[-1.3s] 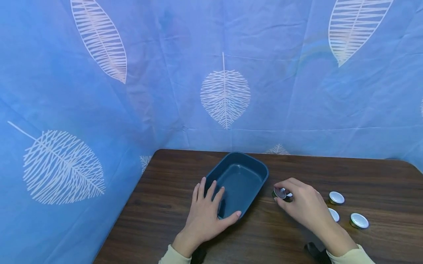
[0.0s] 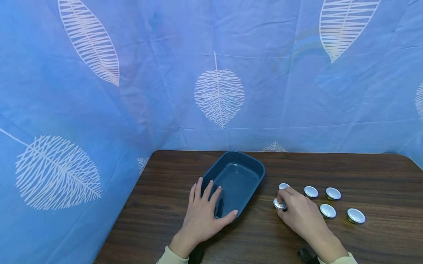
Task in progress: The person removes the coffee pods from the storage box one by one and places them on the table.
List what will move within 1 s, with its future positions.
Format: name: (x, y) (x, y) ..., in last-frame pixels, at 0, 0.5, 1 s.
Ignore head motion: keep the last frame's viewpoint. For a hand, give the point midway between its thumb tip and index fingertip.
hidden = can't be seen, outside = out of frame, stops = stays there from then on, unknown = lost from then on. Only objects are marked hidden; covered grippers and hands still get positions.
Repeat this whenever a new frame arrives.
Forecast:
right hand: (284, 208) (282, 209) (300, 186)

